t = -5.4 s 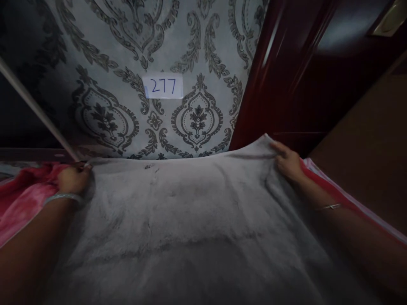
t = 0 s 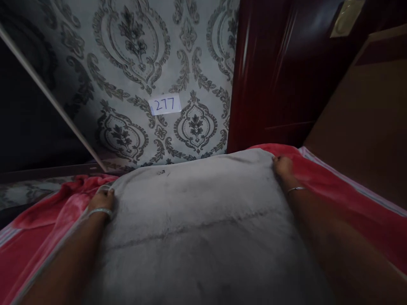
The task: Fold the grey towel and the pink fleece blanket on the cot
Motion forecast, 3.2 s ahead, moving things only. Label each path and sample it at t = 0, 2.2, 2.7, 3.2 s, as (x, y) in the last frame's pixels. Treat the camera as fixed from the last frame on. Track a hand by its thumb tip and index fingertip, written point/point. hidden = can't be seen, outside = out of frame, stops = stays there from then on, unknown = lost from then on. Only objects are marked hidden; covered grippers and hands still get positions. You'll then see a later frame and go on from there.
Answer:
grey towel: (198, 225) (204, 235) (206, 230) (207, 234)
left hand: (112, 191)/(111, 196) (120, 203)/(118, 198) (126, 179)/(126, 178) (129, 184)/(129, 179)
right hand: (273, 159)/(273, 161) (234, 225)/(227, 206) (235, 227)/(228, 207) (233, 223)/(227, 205)

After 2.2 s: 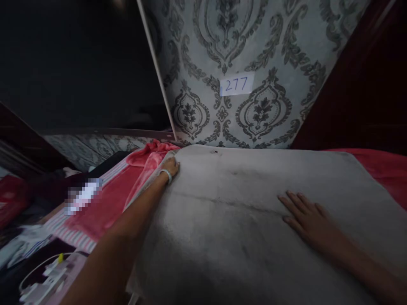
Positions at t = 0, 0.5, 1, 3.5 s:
left hand: (179, 164)/(177, 160) (184, 147)/(183, 147) (186, 151)/(185, 148) (155, 188)/(155, 180)
right hand: (281, 215)/(276, 197) (283, 217)/(278, 198) (282, 213)/(277, 196) outside

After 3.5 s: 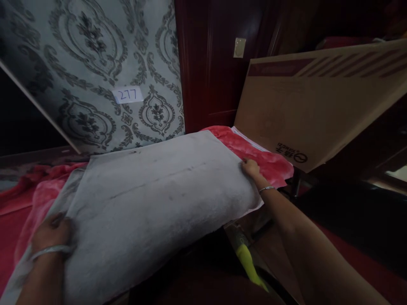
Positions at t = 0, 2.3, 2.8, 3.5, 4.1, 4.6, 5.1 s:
grey towel: (167, 186) (180, 195) (181, 194) (186, 193) (179, 195) (175, 194) (175, 194)
left hand: (68, 216)/(64, 211) (68, 231)/(62, 226) (66, 228)/(66, 226) (73, 225)/(76, 220) (66, 227)/(72, 218) (61, 228)/(70, 217) (71, 227)/(74, 222)

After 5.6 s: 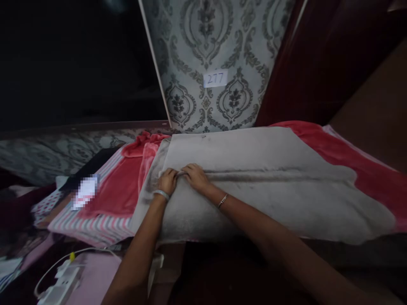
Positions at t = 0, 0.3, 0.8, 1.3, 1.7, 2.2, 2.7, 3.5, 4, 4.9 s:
grey towel: (245, 180) (242, 179) (242, 179) (241, 178) (241, 177) (240, 176) (234, 172) stops
left hand: (177, 176)/(181, 174) (176, 173)/(178, 173) (174, 172)/(176, 171) (174, 173)/(176, 171) (173, 172)/(175, 172) (171, 171)/(173, 170) (228, 168)/(228, 166) (229, 167)/(228, 166) (227, 165)/(227, 165) (226, 165)/(225, 165)
right hand: (185, 174)/(181, 171) (228, 175)/(225, 170) (244, 173)/(239, 172) (245, 168)/(242, 170) (245, 161)/(239, 160) (243, 165)/(239, 167) (245, 164)/(241, 161) (338, 160)/(334, 156) unknown

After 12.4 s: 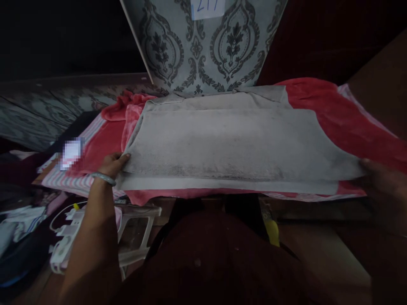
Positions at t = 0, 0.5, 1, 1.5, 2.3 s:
left hand: (135, 153)/(129, 159) (141, 151)/(141, 149) (208, 172)/(211, 172) (200, 166)/(204, 159) (211, 159)/(214, 145)
right hand: (352, 155)/(356, 168) (336, 158)/(335, 155) (247, 175)/(242, 174) (259, 166)/(253, 159) (233, 154)/(232, 142)

